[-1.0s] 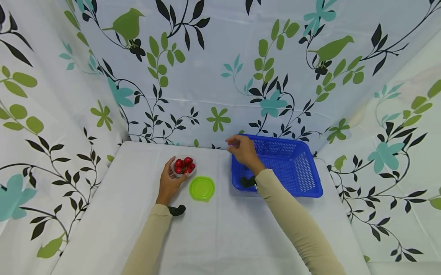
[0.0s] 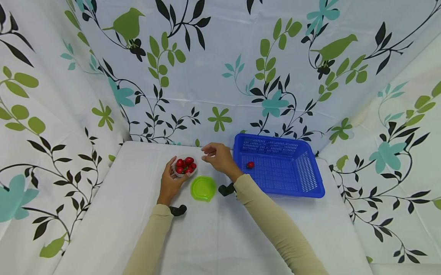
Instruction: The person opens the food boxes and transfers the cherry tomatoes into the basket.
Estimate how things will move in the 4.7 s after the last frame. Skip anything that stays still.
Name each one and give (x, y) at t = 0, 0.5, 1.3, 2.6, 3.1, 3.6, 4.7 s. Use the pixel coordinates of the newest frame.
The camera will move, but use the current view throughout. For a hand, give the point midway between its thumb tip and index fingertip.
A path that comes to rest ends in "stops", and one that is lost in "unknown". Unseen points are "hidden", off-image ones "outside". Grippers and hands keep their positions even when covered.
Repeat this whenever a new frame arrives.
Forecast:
red cherry tomato: hidden hidden hidden hidden hidden (183, 163) (191, 157)
right hand: (199, 154) (191, 159) (182, 164) (175, 168) (174, 168) (179, 163) (188, 157)

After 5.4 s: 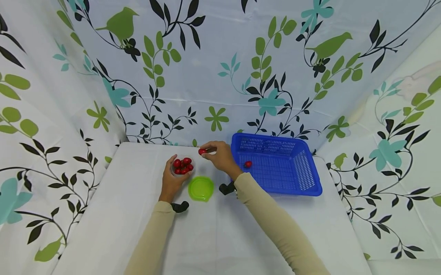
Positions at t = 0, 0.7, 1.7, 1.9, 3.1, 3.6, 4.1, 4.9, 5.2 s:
red cherry tomato: (202, 151) (223, 147) (245, 150) (247, 151) (254, 160) (254, 162) (253, 172) stops
right hand: (198, 151) (220, 148) (243, 151) (245, 152) (252, 161) (252, 163) (251, 160) (229, 147) (215, 149)

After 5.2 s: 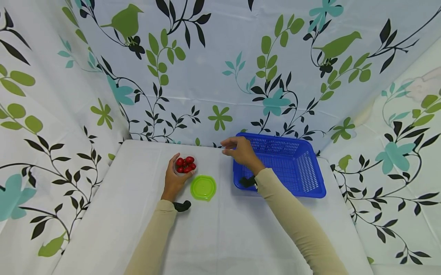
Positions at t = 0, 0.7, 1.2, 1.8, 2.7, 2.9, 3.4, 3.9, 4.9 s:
red cherry tomato: hidden hidden hidden hidden hidden hidden (180, 163) (184, 163) (204, 152)
right hand: (219, 148) (196, 158) (188, 164) (181, 165) (178, 167) (177, 168) (177, 167) (183, 162) (202, 152)

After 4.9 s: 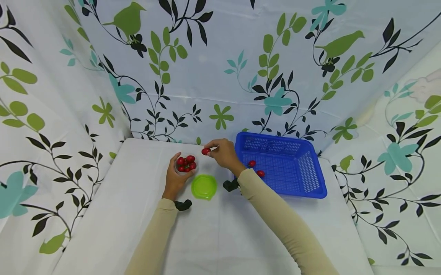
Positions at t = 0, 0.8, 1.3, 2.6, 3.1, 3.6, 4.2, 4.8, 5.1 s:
red cherry tomato: (205, 151) (226, 147) (237, 147) (255, 154) (258, 158) (260, 162) (259, 163) (263, 162) (263, 162)
right hand: (203, 151) (224, 148) (235, 148) (254, 154) (256, 159) (258, 161) (257, 163) (254, 153) (246, 146)

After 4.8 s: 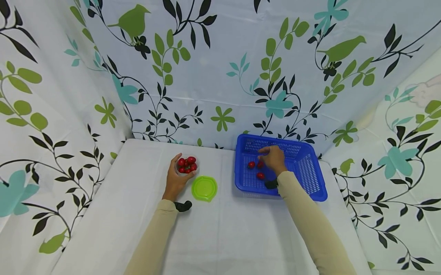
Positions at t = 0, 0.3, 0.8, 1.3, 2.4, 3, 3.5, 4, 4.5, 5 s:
right hand: (255, 155) (247, 148) (227, 145) (209, 148) (190, 157) (186, 160) (185, 161) (182, 161) (184, 160) (188, 157)

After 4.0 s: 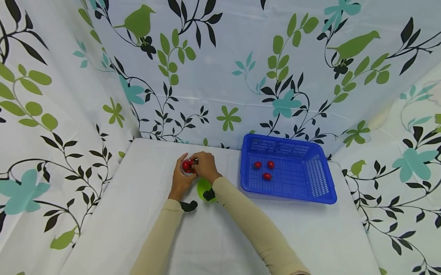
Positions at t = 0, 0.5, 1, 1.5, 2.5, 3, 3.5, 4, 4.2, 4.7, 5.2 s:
red cherry tomato: (194, 162) (193, 162) (197, 157) (204, 154) (226, 147) (236, 146) (246, 147) (256, 149) (259, 150) (264, 154) (266, 159)
right hand: (188, 161) (190, 160) (194, 157) (201, 155) (222, 148) (232, 147) (243, 146) (253, 149) (256, 151) (261, 155) (262, 160)

